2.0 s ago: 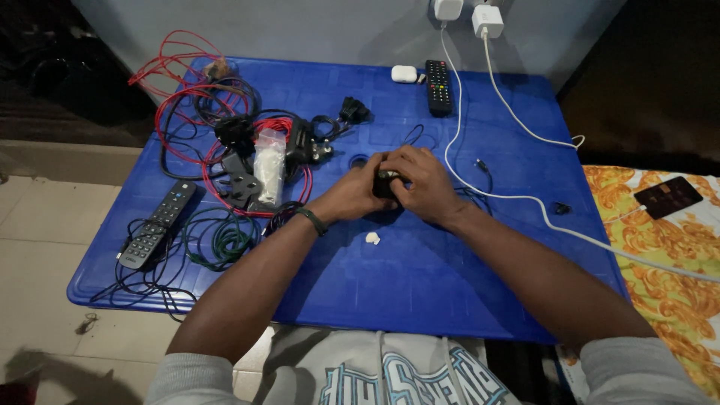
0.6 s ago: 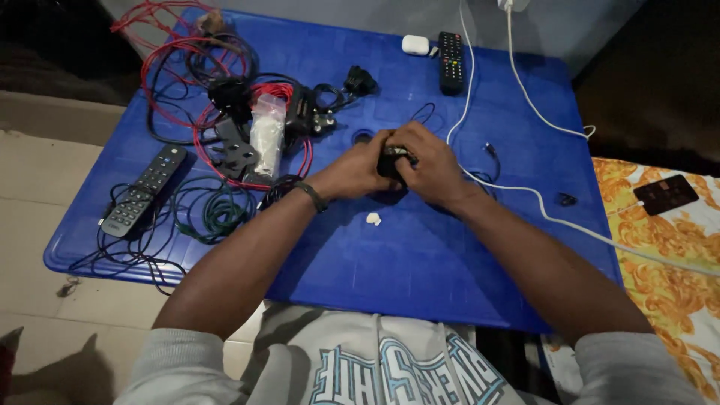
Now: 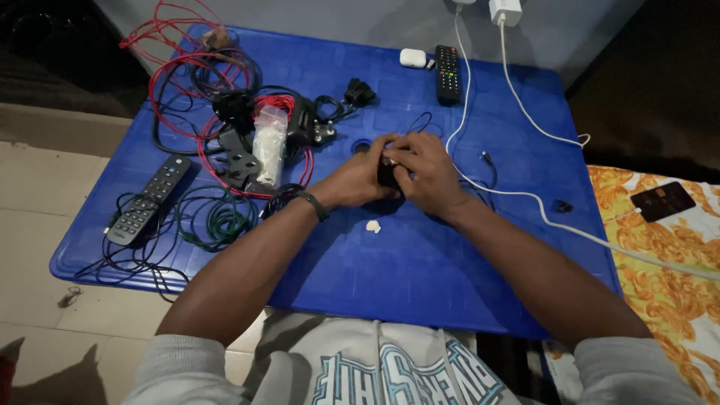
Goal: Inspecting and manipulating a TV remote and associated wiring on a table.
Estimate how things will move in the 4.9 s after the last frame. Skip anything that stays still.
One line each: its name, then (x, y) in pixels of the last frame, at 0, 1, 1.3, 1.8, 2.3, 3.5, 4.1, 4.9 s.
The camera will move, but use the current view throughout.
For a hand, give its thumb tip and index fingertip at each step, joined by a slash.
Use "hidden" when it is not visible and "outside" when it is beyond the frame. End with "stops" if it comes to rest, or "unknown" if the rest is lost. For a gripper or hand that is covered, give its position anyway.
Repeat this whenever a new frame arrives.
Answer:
right hand: (399, 168)/(391, 155) (400, 169)/(393, 161) (399, 172)/(395, 164) (397, 174)/(389, 168) (407, 166)/(402, 160) (403, 170)/(398, 165) (406, 170)/(402, 167) (402, 174)/(400, 170)

